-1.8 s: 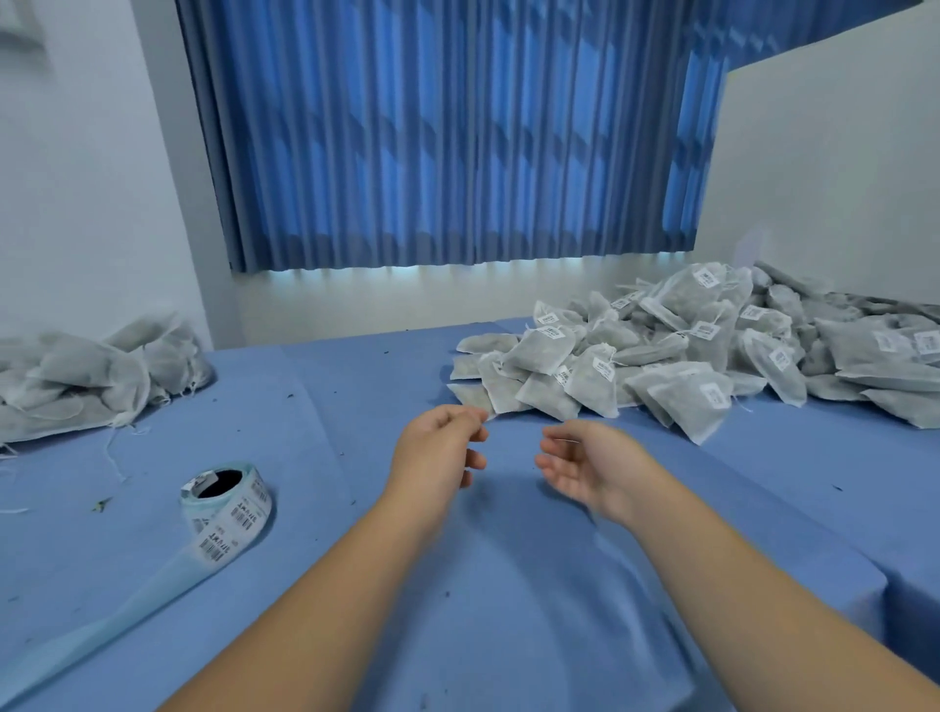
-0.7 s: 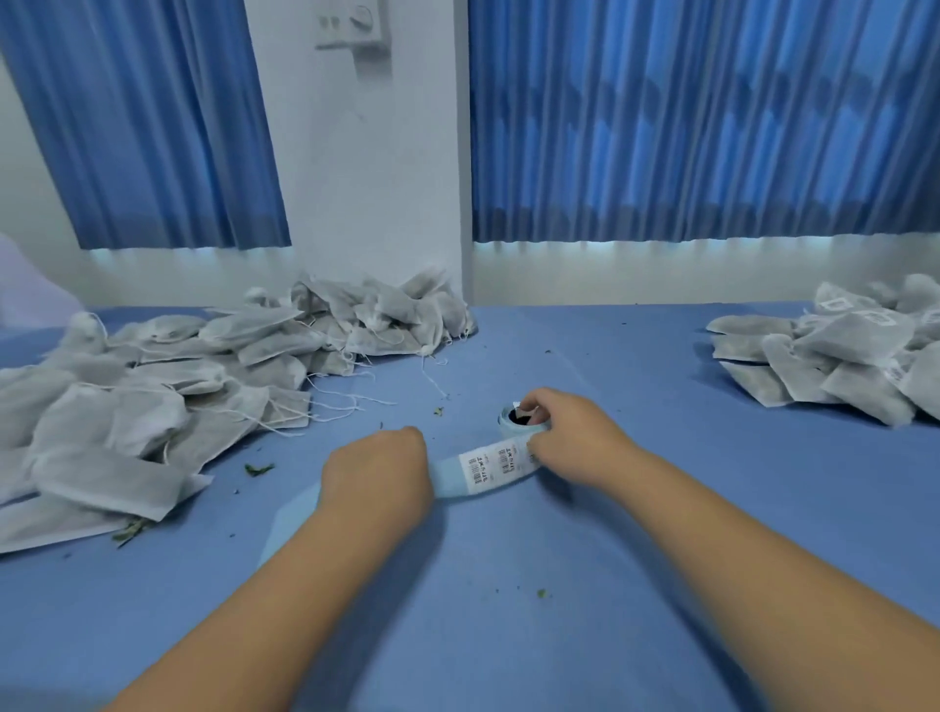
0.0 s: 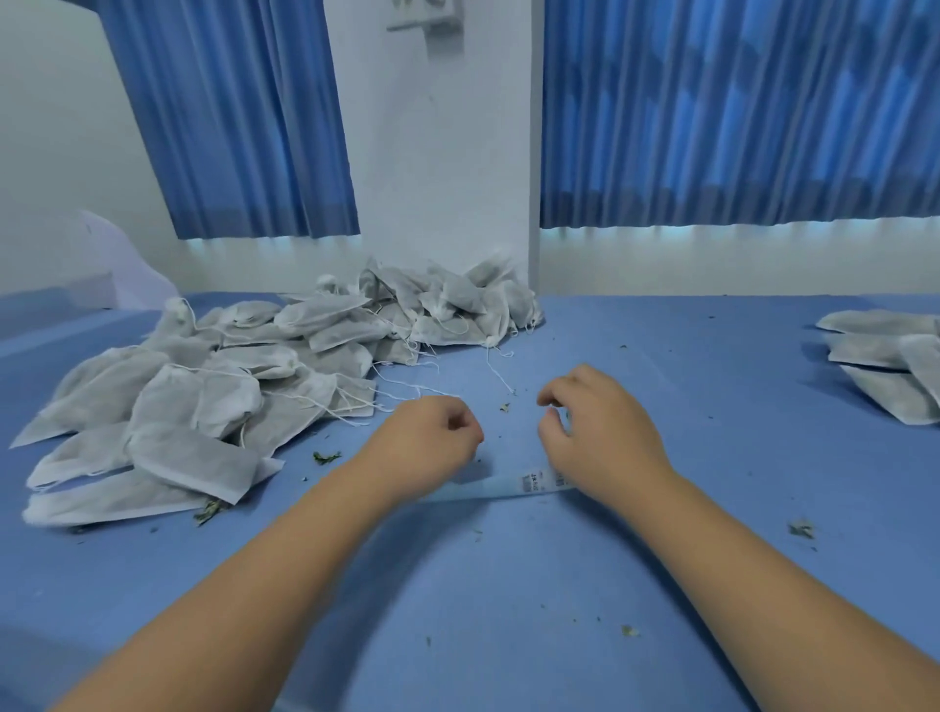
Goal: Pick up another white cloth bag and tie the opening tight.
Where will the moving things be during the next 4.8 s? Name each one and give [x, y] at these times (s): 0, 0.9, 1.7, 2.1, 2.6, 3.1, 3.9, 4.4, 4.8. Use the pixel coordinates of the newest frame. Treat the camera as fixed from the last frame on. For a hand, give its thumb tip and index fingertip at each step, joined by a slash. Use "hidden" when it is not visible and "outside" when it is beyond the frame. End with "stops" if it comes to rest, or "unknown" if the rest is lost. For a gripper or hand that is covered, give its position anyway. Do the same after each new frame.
roll of barcode labels: [558, 426] [575, 424] stops
white cloth bag: [288, 411] [336, 375] [696, 372] [733, 379] [818, 419] [899, 443] [873, 425] [858, 415] [839, 437]
left hand: [463, 432]/[481, 440] [327, 401]/[326, 392] [648, 351]/[658, 361] [725, 374]/[697, 390] [782, 448]/[776, 436] [747, 456]/[804, 420] [868, 415]/[856, 463] [826, 392]/[828, 417] [818, 431]/[841, 465]
right hand: [550, 407]/[540, 400] [540, 409]/[540, 417] [681, 362]/[677, 368] [732, 335]/[754, 320] [773, 388]/[773, 398] [849, 441]/[862, 458] [843, 419]/[865, 429] [802, 415]/[797, 443] [853, 414]/[857, 441]

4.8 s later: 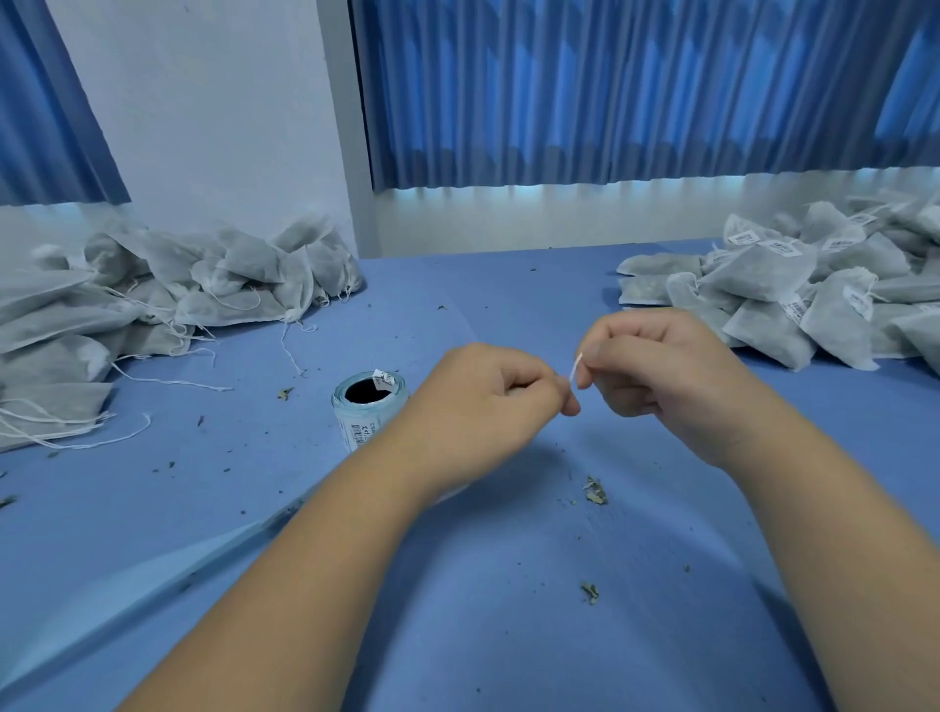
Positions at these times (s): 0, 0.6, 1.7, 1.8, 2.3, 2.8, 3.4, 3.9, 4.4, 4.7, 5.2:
white cloth bag: [504, 402] [459, 464] [463, 473] [456, 478] [454, 484] [450, 488] [453, 491] [458, 496] [462, 492] stops
left hand: [560, 382]/[577, 416] [522, 367]/[512, 392] [535, 382]/[538, 412] [539, 388]/[541, 410] [543, 393]/[544, 408] [551, 378]/[550, 405] [541, 368]/[534, 394] [535, 356]/[540, 387] [543, 373]/[544, 401] [535, 369]/[533, 395] [541, 363]/[540, 405]
right hand: [586, 359]/[586, 389] [553, 386]/[552, 392] [548, 397]/[548, 398] [553, 399]/[552, 398] [557, 407]/[559, 411] [556, 389]/[556, 391] [544, 386]/[534, 393] [540, 380]/[539, 405] [537, 389]/[543, 404] [546, 370]/[554, 386] [531, 379]/[532, 401]

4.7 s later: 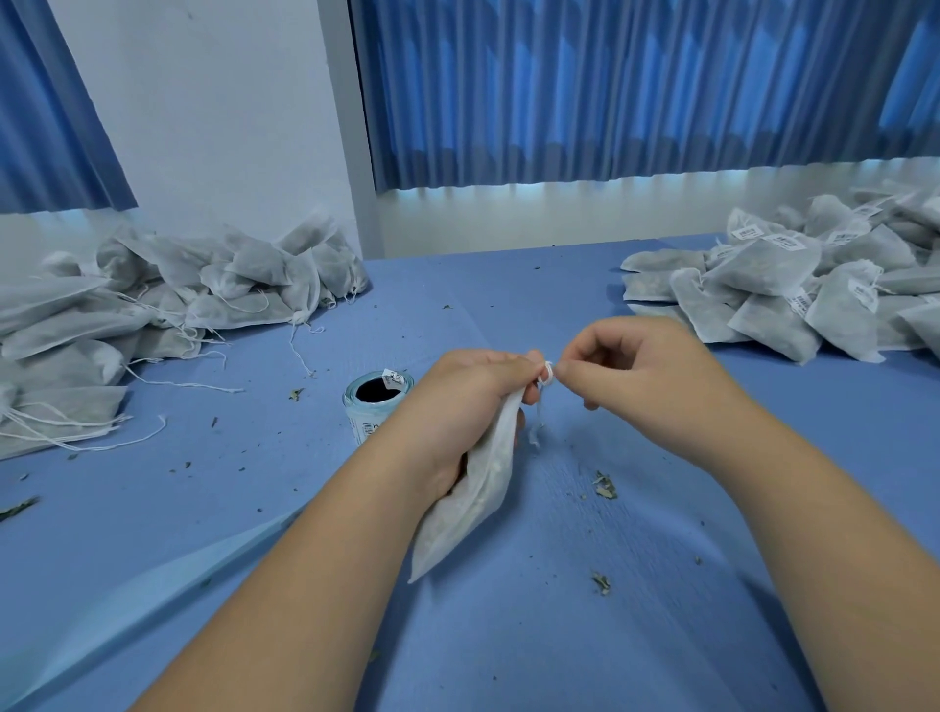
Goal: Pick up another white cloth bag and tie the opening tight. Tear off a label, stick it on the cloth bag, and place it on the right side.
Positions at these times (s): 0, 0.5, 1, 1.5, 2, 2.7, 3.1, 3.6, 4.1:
white cloth bag: [474, 487] [479, 491] [476, 496] [483, 506] [484, 502] [563, 454] [552, 439] [514, 434] [370, 545]
left hand: [543, 365]/[541, 391] [549, 360]/[549, 400] [537, 356]/[530, 384] [542, 357]/[533, 390] [537, 353]/[532, 388] [545, 369]/[536, 403] [540, 350]/[528, 375] [503, 399]/[494, 397] [331, 479]/[342, 483]
right hand: [553, 367]/[562, 382] [539, 376]/[541, 398] [585, 339]/[584, 360] [599, 338]/[617, 349] [578, 342]/[633, 348] [586, 315]/[622, 320] [543, 401]/[539, 402] [575, 376]/[547, 379] [387, 449]/[368, 384]

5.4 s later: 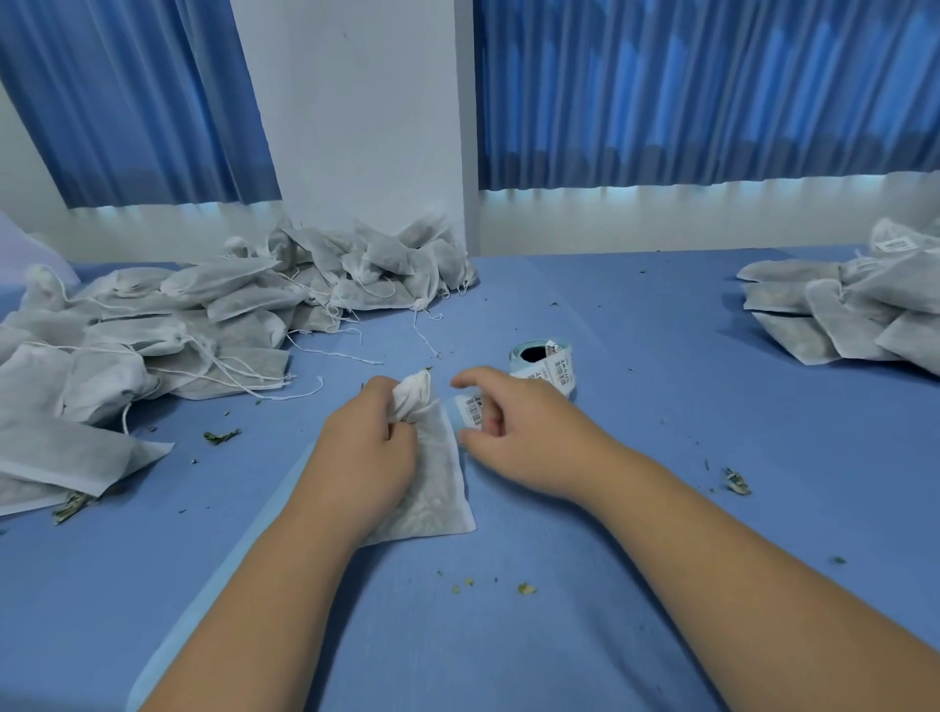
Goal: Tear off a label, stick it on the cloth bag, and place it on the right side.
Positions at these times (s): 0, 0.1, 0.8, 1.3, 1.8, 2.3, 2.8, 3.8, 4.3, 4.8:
white cloth bag: [427, 473] [434, 472] [440, 476] [432, 468] [431, 466] [427, 467] [426, 466] [628, 461] [652, 467] [619, 452]
white barcode label: [470, 410] [467, 416] [475, 416] [480, 415] [484, 428] [490, 428] [509, 439] [658, 323] [635, 329] [626, 353]
left hand: [387, 420]/[402, 418] [398, 423]/[418, 417] [413, 425]/[430, 420] [392, 419]/[401, 416] [386, 421]/[391, 421] [376, 420]/[378, 430] [374, 423]/[375, 430] [629, 402]/[612, 382] [645, 434]/[641, 398] [618, 415]/[618, 368]
right hand: [457, 429]/[444, 385] [448, 429]/[446, 401] [475, 416]/[472, 420] [497, 411]/[481, 396] [506, 433]/[495, 422] [514, 425]/[483, 403] [521, 427]/[483, 416] [672, 349]/[640, 335] [641, 353]/[642, 337] [653, 367]/[632, 359]

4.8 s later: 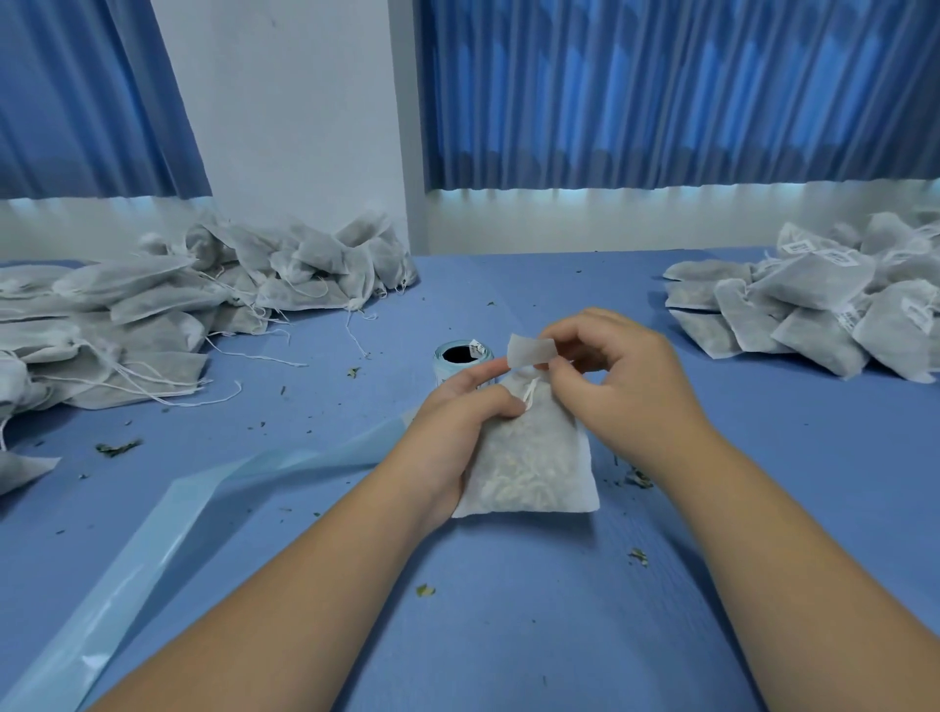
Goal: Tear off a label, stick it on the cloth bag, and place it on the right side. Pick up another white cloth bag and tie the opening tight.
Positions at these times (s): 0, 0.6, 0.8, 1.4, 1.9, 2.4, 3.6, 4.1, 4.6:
white cloth bag: [529, 448] [522, 450] [517, 446] [522, 435] [554, 438] [517, 445] outside outside hidden
white barcode label: [530, 351] [525, 394] [517, 391] [524, 375] [541, 383] [517, 391] outside outside hidden
left hand: [524, 411]/[529, 366] [515, 376]/[547, 402] [507, 394]/[512, 376] [500, 364]/[496, 339] [543, 379]/[542, 396] [510, 352]/[542, 388] [894, 357]/[900, 372] [552, 306]/[565, 308] [243, 375]/[250, 371]
right hand: [557, 364]/[533, 356] [549, 393]/[517, 399] [543, 388]/[509, 388] [503, 378]/[535, 359] [533, 350]/[540, 384] [512, 395]/[504, 395] outside [603, 321]/[591, 314] [348, 381]/[341, 363]

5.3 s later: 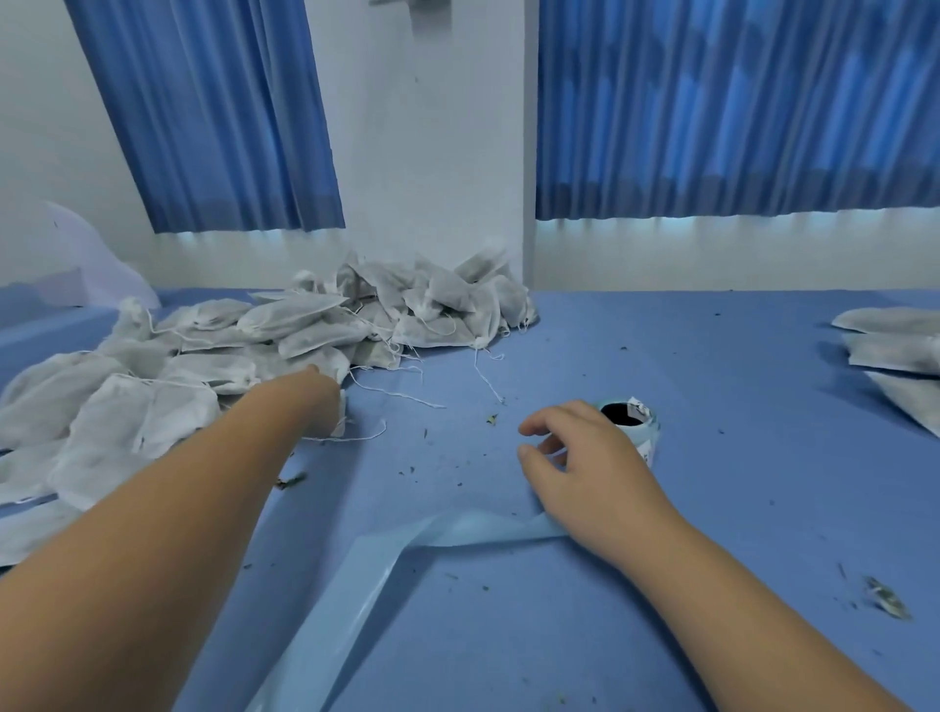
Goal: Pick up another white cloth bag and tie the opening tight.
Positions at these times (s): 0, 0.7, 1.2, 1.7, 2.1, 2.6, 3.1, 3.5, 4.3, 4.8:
white cloth bag: [326, 411] [439, 333] [696, 332] [780, 400] [817, 456] [773, 437] [805, 472] [806, 531] [757, 525] [732, 522]
left hand: [331, 406]/[320, 403] [434, 349]/[439, 327] [659, 318]/[669, 306] [703, 338]/[731, 366] [880, 482]/[810, 388] [789, 445]/[781, 385] [800, 468]/[854, 486] [866, 462]/[891, 502] [812, 429]/[839, 472] [815, 452]/[818, 490]
right hand: [517, 443]/[513, 434] [541, 429]/[529, 423] [770, 346]/[762, 328] [825, 385]/[842, 409] [785, 422]/[790, 454] [809, 450]/[808, 473] [868, 401]/[928, 446] [896, 389]/[926, 424] [866, 435]/[871, 468] [804, 441]/[807, 457]

